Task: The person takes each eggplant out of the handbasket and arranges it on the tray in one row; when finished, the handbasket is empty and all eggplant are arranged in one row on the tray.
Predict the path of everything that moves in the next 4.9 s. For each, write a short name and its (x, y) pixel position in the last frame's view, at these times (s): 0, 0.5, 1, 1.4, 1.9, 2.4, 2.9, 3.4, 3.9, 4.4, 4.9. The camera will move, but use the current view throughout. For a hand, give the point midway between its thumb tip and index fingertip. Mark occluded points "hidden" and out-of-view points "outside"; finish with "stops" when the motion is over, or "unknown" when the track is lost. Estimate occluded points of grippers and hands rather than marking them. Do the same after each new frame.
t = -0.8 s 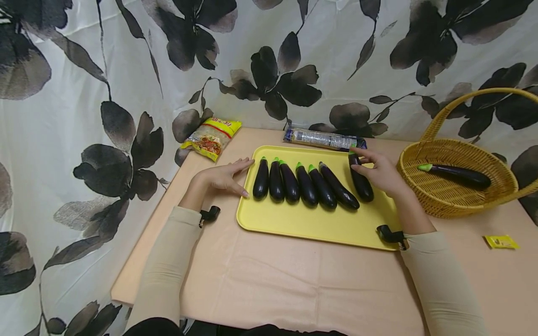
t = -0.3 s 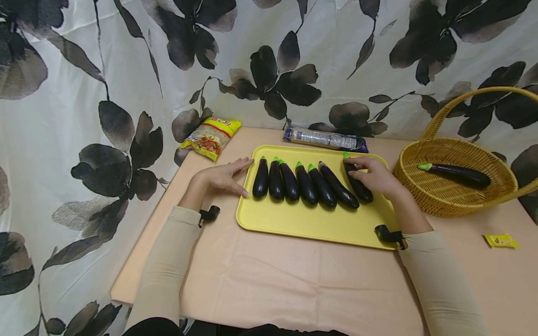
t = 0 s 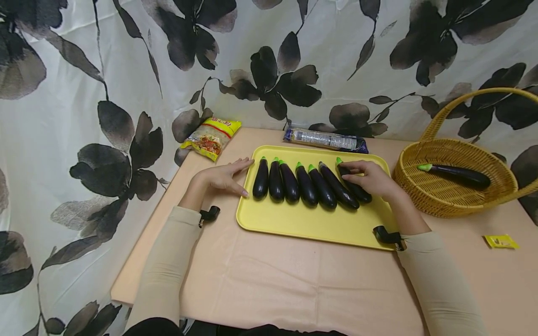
dark purple eggplant with green stem: (457, 175) (457, 175) (457, 175) (457, 175) (457, 175) (457, 175) (457, 175) (457, 175) (457, 175) (450, 180) (442, 184)
right hand: (341, 170) (339, 171) (339, 172) (340, 172) (340, 174) (344, 169) (384, 147) (408, 147) (430, 159) (436, 173) (430, 171)

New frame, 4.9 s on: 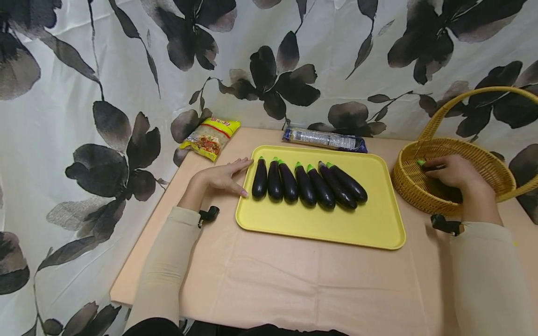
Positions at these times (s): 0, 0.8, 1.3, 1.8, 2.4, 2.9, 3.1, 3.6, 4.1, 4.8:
dark purple eggplant with green stem: (442, 179) (437, 182) (436, 176) (437, 161) (405, 150) (379, 158) (377, 163) (373, 171) (368, 180) (365, 184)
right hand: (429, 168) (424, 170) (433, 153) (437, 137) (402, 130) (371, 143) (367, 148) (361, 157) (356, 165) (353, 169)

